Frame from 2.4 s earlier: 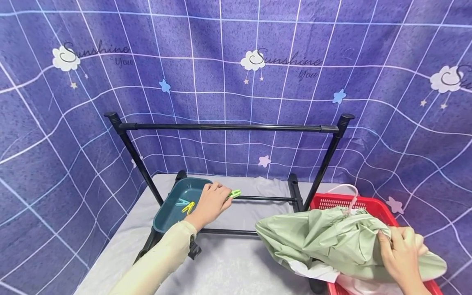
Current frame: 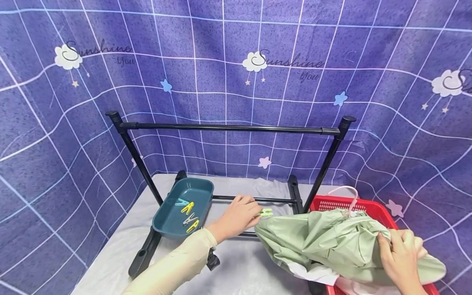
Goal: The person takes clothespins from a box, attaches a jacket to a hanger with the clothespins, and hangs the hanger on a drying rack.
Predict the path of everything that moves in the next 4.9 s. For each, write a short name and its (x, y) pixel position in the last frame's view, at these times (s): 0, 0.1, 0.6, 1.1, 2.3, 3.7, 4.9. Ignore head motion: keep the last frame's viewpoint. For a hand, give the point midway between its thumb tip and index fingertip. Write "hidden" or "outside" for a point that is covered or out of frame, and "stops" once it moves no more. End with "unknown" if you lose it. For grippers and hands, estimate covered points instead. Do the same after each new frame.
light green clothespin: (266, 212) (267, 213) (269, 216) (271, 218) (274, 223) (287, 221) (286, 222)
left hand: (257, 215) (257, 216) (259, 219) (261, 221) (264, 223) (279, 222) (282, 223)

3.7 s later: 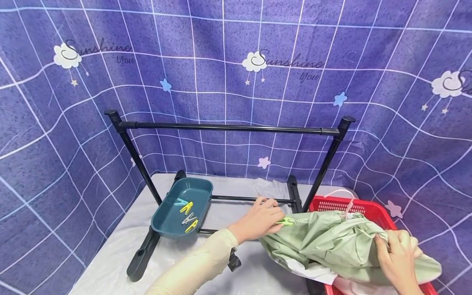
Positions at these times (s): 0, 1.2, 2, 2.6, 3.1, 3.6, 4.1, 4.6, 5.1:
right hand: (374, 238) (373, 237) (375, 234) (378, 236) (385, 233) (382, 238) (396, 235) (395, 231) (391, 227)

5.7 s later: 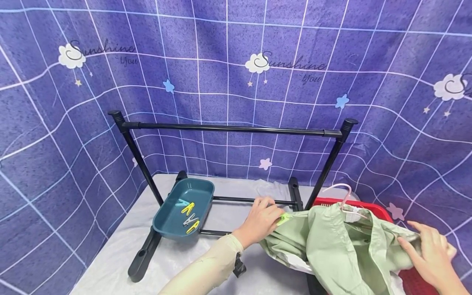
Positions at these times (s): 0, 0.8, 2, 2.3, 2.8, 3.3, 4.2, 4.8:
light green clothespin: (283, 219) (282, 219) (274, 222) (273, 224) (270, 226) stops
pale green jacket on pink hanger: (344, 247) (343, 248) (339, 249) (337, 249) (336, 250) stops
left hand: (278, 216) (277, 216) (268, 221) (266, 223) (265, 225) (262, 226) (249, 223) (237, 214)
right hand: (399, 230) (400, 236) (397, 230) (395, 229) (392, 230) (389, 230) stops

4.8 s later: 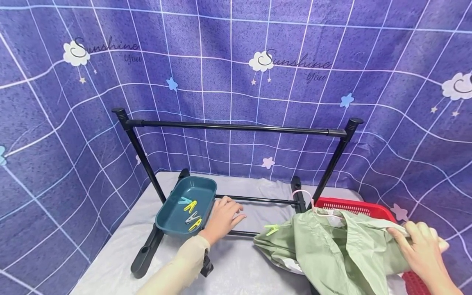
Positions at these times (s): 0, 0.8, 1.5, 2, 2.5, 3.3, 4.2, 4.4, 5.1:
left hand: (239, 213) (225, 204) (216, 197) (210, 192) (204, 190) (195, 190) (187, 193) (186, 195) (184, 200)

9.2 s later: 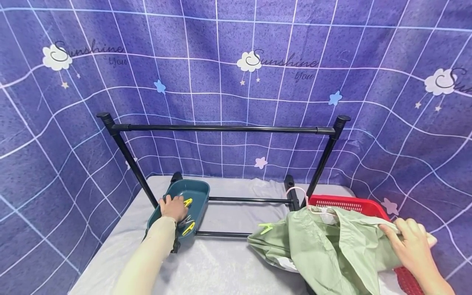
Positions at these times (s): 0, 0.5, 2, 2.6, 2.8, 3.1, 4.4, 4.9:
yellow clothespin: (188, 202) (189, 201) (198, 198) (203, 197) (206, 197) (210, 198) (227, 203) (233, 204)
left hand: (179, 205) (182, 203) (191, 199) (197, 198) (199, 199) (204, 200) (219, 208) (224, 211)

